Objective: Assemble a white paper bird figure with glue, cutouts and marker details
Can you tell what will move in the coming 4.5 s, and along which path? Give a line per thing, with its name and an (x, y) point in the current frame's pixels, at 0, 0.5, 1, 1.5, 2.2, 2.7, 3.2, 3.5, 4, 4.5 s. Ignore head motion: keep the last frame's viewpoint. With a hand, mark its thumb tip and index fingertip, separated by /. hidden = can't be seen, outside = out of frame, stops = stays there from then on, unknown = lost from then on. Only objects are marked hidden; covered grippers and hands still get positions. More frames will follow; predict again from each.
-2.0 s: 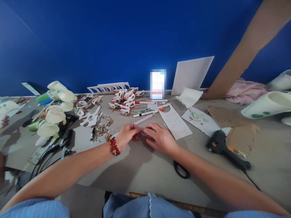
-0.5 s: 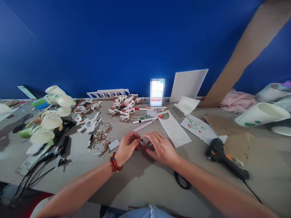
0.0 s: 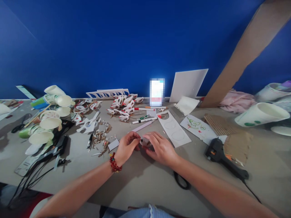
black-handled scissors: (181, 179) (181, 179) (181, 179) (181, 179) (181, 179) (176, 168) (196, 179) (163, 163) (150, 159) (150, 157)
small white square card: (113, 145) (113, 145) (113, 145) (113, 145) (113, 141) (128, 149) (138, 150) (137, 144) (140, 146) (140, 147)
left hand: (141, 138)/(140, 139) (140, 145)/(143, 140) (136, 144)/(140, 139) (144, 170)/(140, 165) (110, 142)/(110, 144) (128, 145)/(125, 150) (139, 147)/(136, 151) (138, 141)/(135, 145) (142, 144)/(141, 146) (142, 144)/(141, 148)
right hand: (148, 147)/(143, 138) (145, 147)/(143, 138) (150, 145)/(144, 138) (151, 167)/(147, 169) (145, 174)/(142, 176) (183, 178)/(185, 171) (206, 186)/(201, 188) (166, 168)/(163, 173) (154, 171)/(154, 177) (151, 168)/(158, 177)

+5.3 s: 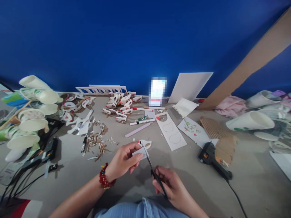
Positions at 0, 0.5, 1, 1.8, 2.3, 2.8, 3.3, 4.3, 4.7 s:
black-handled scissors: (154, 173) (154, 172) (157, 176) (170, 187) (164, 187) (161, 184) stops
small white square card: (140, 154) (141, 154) (146, 161) (154, 165) (150, 163) (148, 161) stops
left hand: (144, 153)/(141, 157) (144, 153)/(141, 156) (151, 162)/(147, 164) (157, 164)/(153, 168) (154, 164)/(150, 168) (152, 161)/(148, 166) (152, 161)/(149, 165) (152, 160)/(147, 165) (153, 162)/(147, 167)
right hand: (152, 178)/(160, 186) (152, 176)/(163, 186) (153, 181)/(164, 188) (167, 191)/(173, 200) (160, 193)/(168, 198) (154, 189)/(167, 196) (154, 188)/(165, 196) (155, 185)/(166, 195) (154, 185)/(166, 195)

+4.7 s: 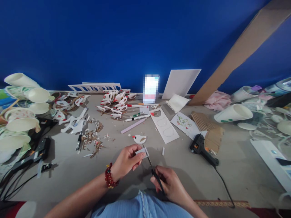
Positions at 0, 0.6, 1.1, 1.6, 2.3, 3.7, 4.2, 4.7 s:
black-handled scissors: (154, 172) (155, 173) (156, 173) (176, 170) (159, 173) (159, 184) stops
small white square card: (142, 153) (146, 156) (147, 159) (145, 134) (133, 123) (113, 131) stops
tiny cut card strip: hidden hidden hidden (163, 131) (163, 131) (143, 143) stops
left hand: (147, 154)/(142, 159) (151, 156)/(145, 161) (152, 159)/(147, 164) (144, 138)/(147, 130) (131, 121)/(133, 122) (140, 143)/(140, 145) stops
right hand: (149, 175)/(161, 184) (151, 175)/(161, 184) (153, 175)/(163, 185) (179, 176)/(184, 179) (168, 180)/(165, 174) (147, 142)/(146, 141) (144, 141)/(143, 141) (143, 143)/(143, 142)

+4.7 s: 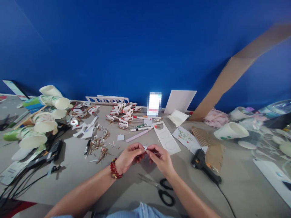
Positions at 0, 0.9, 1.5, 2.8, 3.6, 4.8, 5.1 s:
left hand: (145, 150)/(143, 153) (146, 153)/(143, 156) (144, 151)/(143, 153) (146, 151)/(144, 153) (145, 147)/(145, 153) (144, 153)/(146, 154) (146, 156)/(146, 156)

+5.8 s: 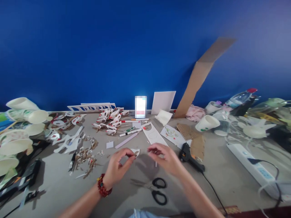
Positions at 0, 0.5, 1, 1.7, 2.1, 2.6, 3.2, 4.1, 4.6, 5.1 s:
black hot glue gun: (189, 157) (189, 157) (194, 151) (150, 157) (149, 157) (149, 156) (148, 158) (150, 158) (175, 153) (178, 154)
tiny cut card strip: (135, 156) (134, 156) (129, 153) (129, 152) (129, 152) (129, 152) (129, 152) (128, 152) (116, 143) (116, 150)
left hand: (133, 156)/(134, 158) (132, 156)/(134, 158) (130, 151)/(129, 156) (128, 151)/(129, 153) (128, 151)/(129, 153) (128, 151)/(130, 153) (128, 151)/(129, 153) (126, 151)/(125, 155) (113, 144)/(111, 149) (115, 150)/(115, 153)
right hand: (152, 153)/(150, 151) (192, 162)/(191, 156) (195, 155)/(181, 157) (144, 162)/(146, 169) (144, 161)/(147, 171) (144, 161)/(148, 170) (144, 163)/(148, 170) (145, 162)/(146, 162) (178, 158)/(178, 152) unknown

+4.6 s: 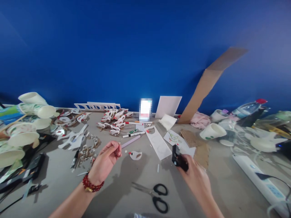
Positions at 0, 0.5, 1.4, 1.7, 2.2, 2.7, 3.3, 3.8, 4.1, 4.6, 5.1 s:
black hot glue gun: (179, 159) (181, 161) (187, 165) stops
tiny cut card strip: (120, 144) (120, 151) (127, 159) (130, 160) stops
left hand: (117, 145)/(115, 150) (119, 151)/(118, 154) (126, 158)/(126, 162) (129, 159)/(127, 164) (129, 158)/(128, 162) stops

